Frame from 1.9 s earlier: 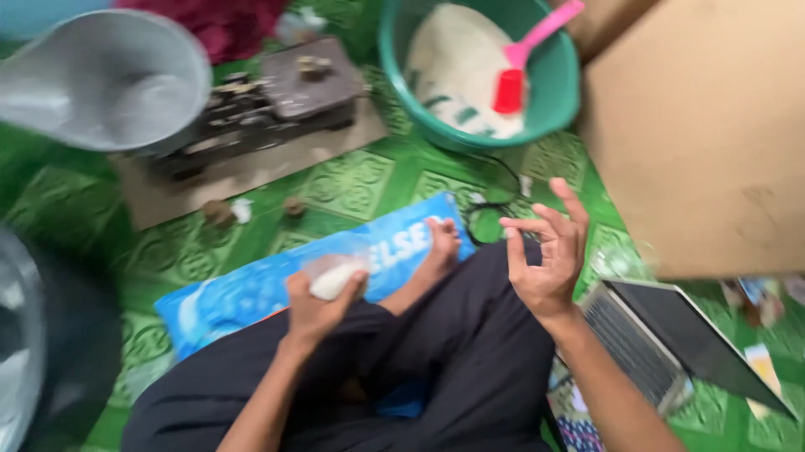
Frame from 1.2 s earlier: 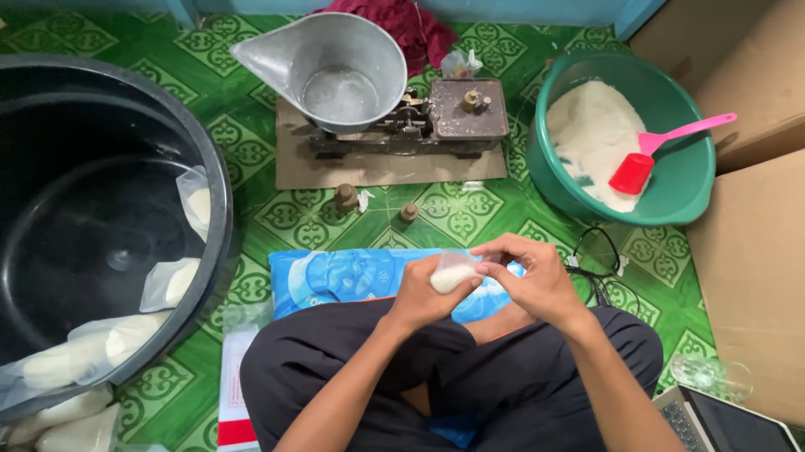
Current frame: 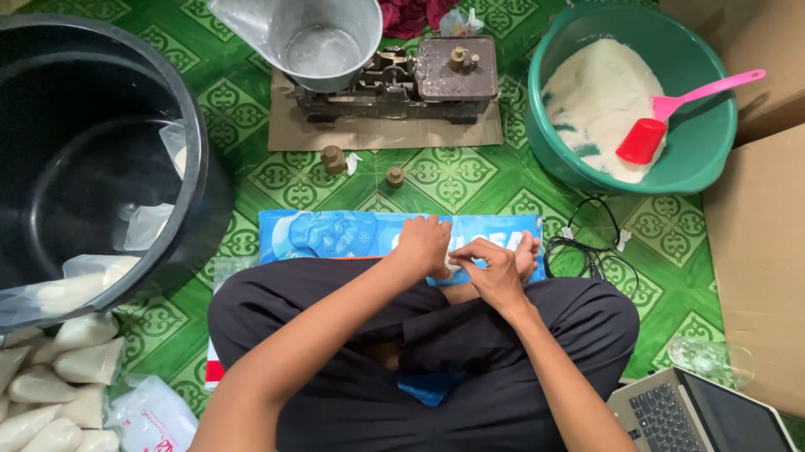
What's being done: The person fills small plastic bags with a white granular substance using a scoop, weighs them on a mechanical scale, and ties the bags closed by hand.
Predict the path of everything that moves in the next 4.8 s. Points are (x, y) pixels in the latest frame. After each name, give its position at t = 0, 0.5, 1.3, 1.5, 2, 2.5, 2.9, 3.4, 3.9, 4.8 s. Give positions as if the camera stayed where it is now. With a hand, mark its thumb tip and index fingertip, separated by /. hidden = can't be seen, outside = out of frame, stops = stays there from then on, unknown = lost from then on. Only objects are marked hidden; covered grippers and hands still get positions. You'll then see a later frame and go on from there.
small plastic bag of white granules: (450, 262) (448, 263) (454, 261) (453, 269) (448, 277) (456, 264) (421, 261) (285, 301) (262, 309) (263, 325)
left hand: (449, 275)/(441, 233) (433, 268)/(425, 258) (435, 261)/(436, 260) (440, 261)/(440, 260) (431, 257)/(433, 261) (447, 262)/(435, 262) (415, 265)/(397, 267) (272, 292)/(264, 307) (236, 310)/(238, 330) (230, 331)/(228, 348)
right hand: (449, 258)/(449, 256) (453, 261)/(455, 256) (453, 280)/(463, 249) (454, 274)/(462, 264) (457, 268)/(468, 269) (463, 266)/(479, 270) (435, 267)/(454, 269) (289, 287)/(310, 283) (276, 294)/(284, 291) (272, 312)/(284, 302)

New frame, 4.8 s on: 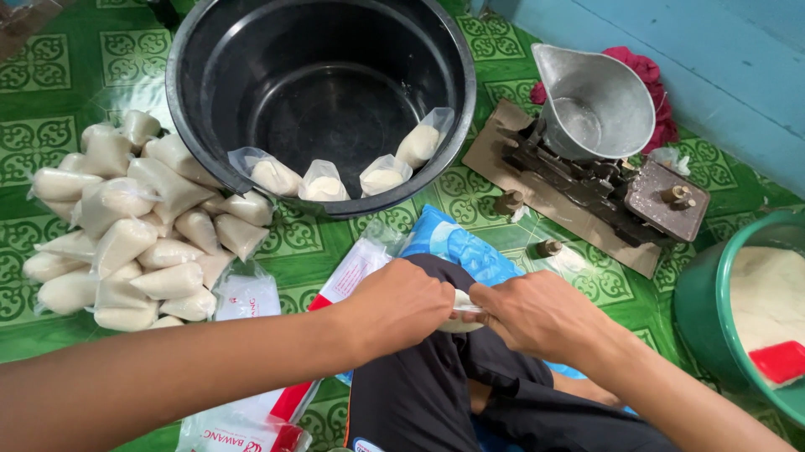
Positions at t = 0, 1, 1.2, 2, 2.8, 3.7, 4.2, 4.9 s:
small plastic bag of white granules: (462, 314) (471, 311) (478, 313) (492, 360) (502, 354) (591, 353) (720, 426) outside
left hand: (427, 300)/(419, 312) (448, 297)/(435, 304) (453, 319)/(452, 302) (498, 344)/(463, 375) (508, 341)/(512, 378) (584, 349)/(585, 373) (710, 408)/(682, 409) outside
right hand: (482, 310)/(488, 307) (500, 303)/(511, 315) (488, 313)/(527, 328) (496, 350)/(532, 383) (520, 345)/(523, 382) (586, 370)/(584, 370) (665, 426)/(655, 441) outside

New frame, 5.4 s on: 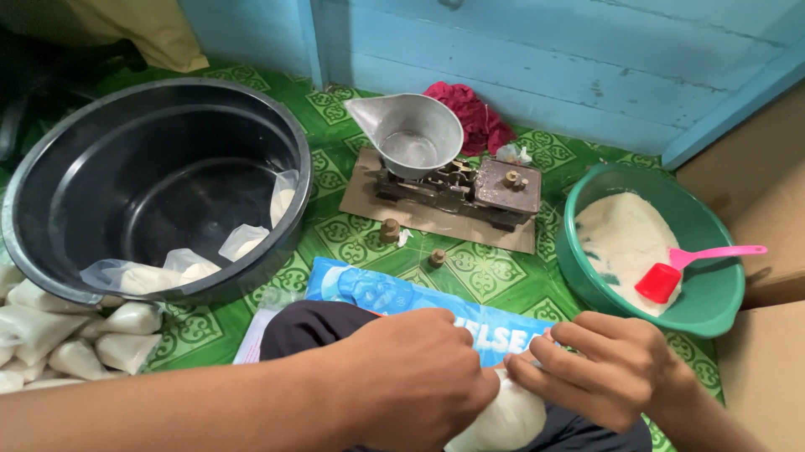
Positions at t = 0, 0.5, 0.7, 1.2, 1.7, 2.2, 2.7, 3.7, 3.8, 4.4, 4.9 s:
small plastic bag of white granules: (503, 417) (468, 379) (452, 385) (459, 379) (472, 320) (548, 379) (393, 317) (297, 324) (295, 324) (294, 329) (291, 332)
left hand: (463, 405)/(442, 400) (447, 356)/(427, 373) (437, 362)/(439, 382) (446, 383)/(452, 395) (465, 318)/(445, 328) (502, 367)/(477, 379) (377, 347)/(371, 346) (279, 315)/(290, 330) (283, 323)/(289, 326) (283, 319)/(280, 311) (290, 320)/(286, 316)
right hand: (517, 368)/(517, 359) (499, 362)/(511, 370) (499, 387)/(492, 374) (485, 374)/(501, 386) (474, 337)/(480, 351) (463, 381)/(456, 387) (423, 334)/(436, 341) (323, 308)/(330, 323) (318, 317)/(325, 323) (310, 316)/(313, 309) (305, 315)/(312, 312)

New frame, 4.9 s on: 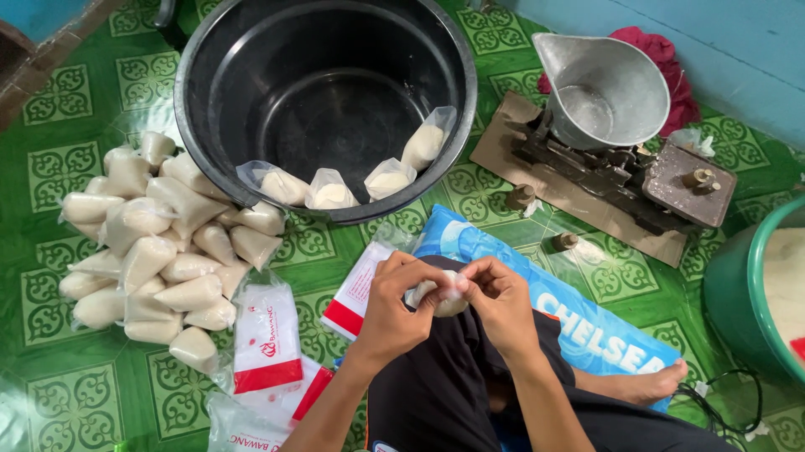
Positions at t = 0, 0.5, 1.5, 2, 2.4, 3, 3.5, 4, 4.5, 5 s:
small plastic bag of white granules: (443, 295) (443, 294) (453, 294) (456, 301) (455, 301) (450, 293) (458, 291) (461, 302) (466, 303) (468, 296)
left hand: (451, 287)/(452, 283) (459, 286)/(448, 263) (452, 287)/(445, 282) (458, 295)/(463, 287) (454, 288)/(451, 296) (454, 301)/(435, 292) (448, 293)/(449, 302) (439, 293)/(448, 311) (462, 295)/(457, 297) (468, 297)/(462, 279)
right hand: (453, 279)/(459, 276) (458, 283)/(449, 277) (463, 306)/(469, 298) (462, 308)/(472, 303) (472, 287)/(472, 291) (475, 290)/(472, 289) (470, 290)/(473, 295) (497, 293)/(482, 301) (480, 289)/(473, 294) (494, 280)/(486, 291)

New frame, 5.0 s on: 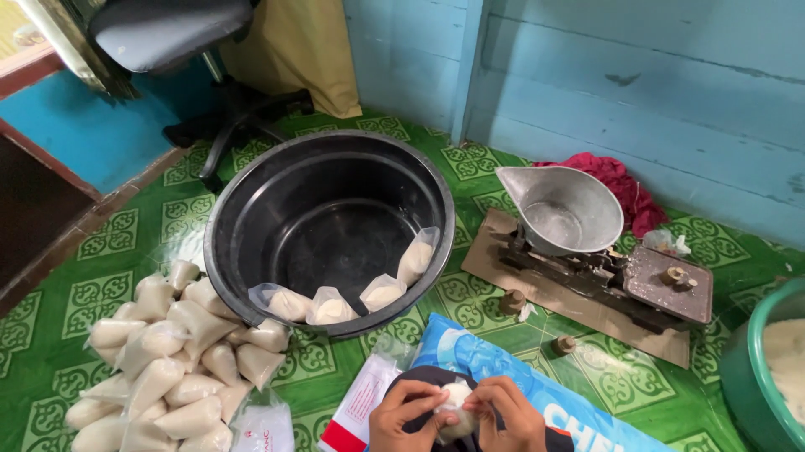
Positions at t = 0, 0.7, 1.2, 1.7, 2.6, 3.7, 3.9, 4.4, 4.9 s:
small plastic bag of white granules: (455, 409) (445, 403) (434, 406) (441, 410) (447, 411) (440, 426) (442, 429) (447, 440) (445, 440)
left hand: (457, 411)/(449, 391) (440, 393)/(434, 399) (437, 415)/(428, 409) (435, 418)/(433, 433) (439, 424)/(440, 437) (442, 421)/(434, 402) (451, 431)/(440, 412) (457, 438)/(451, 429) (443, 427)/(439, 390)
right hand: (478, 391)/(471, 404) (459, 398)/(456, 396) (452, 396)/(448, 398) (477, 396)/(464, 409) (479, 398)/(473, 407) (445, 421)/(442, 418) (445, 418)/(451, 409) (450, 431)/(451, 427) (452, 413)/(450, 417)

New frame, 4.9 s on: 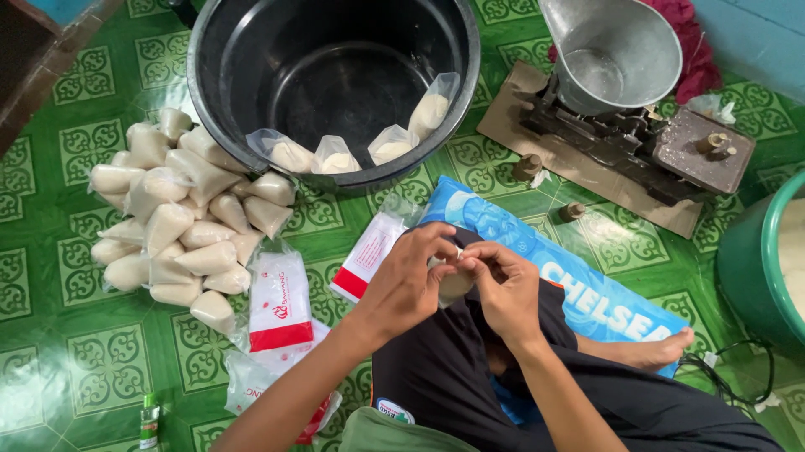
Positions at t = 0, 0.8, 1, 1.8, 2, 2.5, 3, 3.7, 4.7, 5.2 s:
small plastic bag of white granules: (454, 276) (440, 254) (442, 253) (437, 257) (437, 257) (439, 255) (432, 259) (273, 253) hidden hidden
left hand: (453, 266)/(454, 232) (448, 249)/(437, 227) (446, 254)/(443, 236) (439, 236)/(426, 245) (437, 230)/(424, 244) (443, 239)/(428, 244) (432, 261)/(411, 232) (275, 247)/(276, 256) unknown
right hand: (462, 254)/(460, 258) (449, 248)/(454, 262) (447, 250)/(460, 267) (450, 248)/(451, 261) (451, 253)/(452, 264) (453, 251)/(450, 262) (420, 285)/(446, 236) (468, 298)/(475, 278) outside unknown

